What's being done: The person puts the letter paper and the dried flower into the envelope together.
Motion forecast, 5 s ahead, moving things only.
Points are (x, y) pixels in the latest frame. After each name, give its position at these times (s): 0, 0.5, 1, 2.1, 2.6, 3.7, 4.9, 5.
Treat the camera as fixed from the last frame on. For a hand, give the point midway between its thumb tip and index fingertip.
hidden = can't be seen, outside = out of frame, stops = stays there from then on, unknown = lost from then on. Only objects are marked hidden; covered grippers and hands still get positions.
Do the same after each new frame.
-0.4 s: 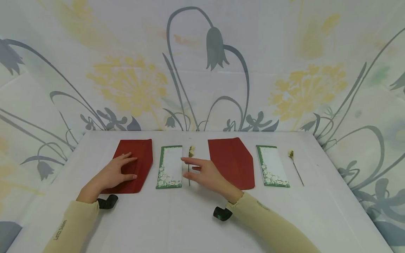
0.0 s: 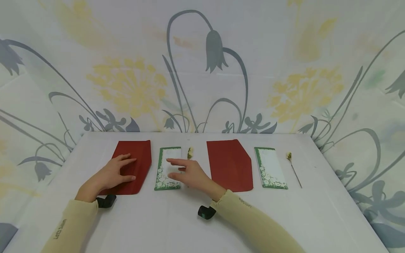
right hand: (170, 167) (155, 166) (144, 171) (141, 179) unknown

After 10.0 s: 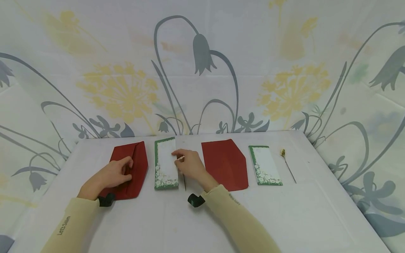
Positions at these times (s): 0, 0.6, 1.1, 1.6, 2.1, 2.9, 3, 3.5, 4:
green-bordered white letter paper: (166, 164) (155, 161) (146, 167) (142, 169) (139, 169) (137, 172) stops
right hand: (176, 158) (164, 157) (154, 162) (150, 165) (148, 165) (144, 168) stops

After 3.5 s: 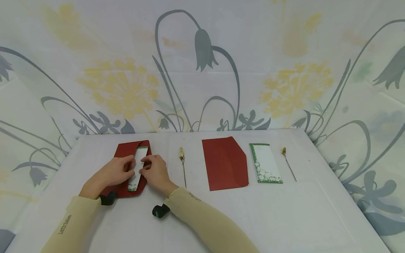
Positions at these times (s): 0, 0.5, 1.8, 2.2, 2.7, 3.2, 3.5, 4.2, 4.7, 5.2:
green-bordered white letter paper: (137, 169) (136, 169) (133, 180) stops
right hand: (143, 165) (142, 164) (152, 161) (167, 158) (189, 158) (184, 164) (185, 164) stops

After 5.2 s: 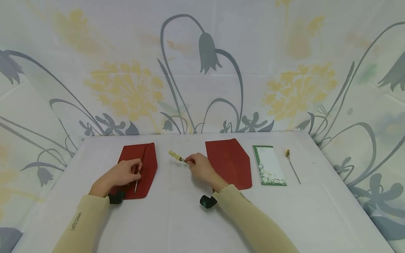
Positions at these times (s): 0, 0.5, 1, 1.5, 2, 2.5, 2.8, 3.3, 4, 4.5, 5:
dried yellow flower: (182, 160) (178, 160) (173, 163) (166, 162) (151, 160) (143, 161) (143, 162) (140, 163) (138, 167) stops
right hand: (190, 163) (185, 162) (175, 168) (167, 165) (153, 162) (145, 163) (145, 165) (143, 166) (142, 167) (141, 166) (144, 165)

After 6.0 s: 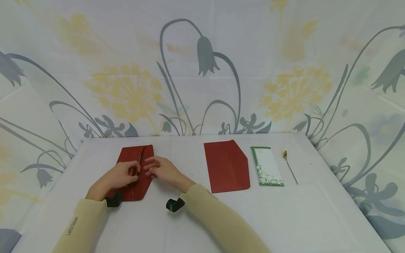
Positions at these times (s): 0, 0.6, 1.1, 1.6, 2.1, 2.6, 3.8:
right hand: (150, 165) (170, 156) (188, 153) (212, 151) (230, 153) (238, 164) (238, 177)

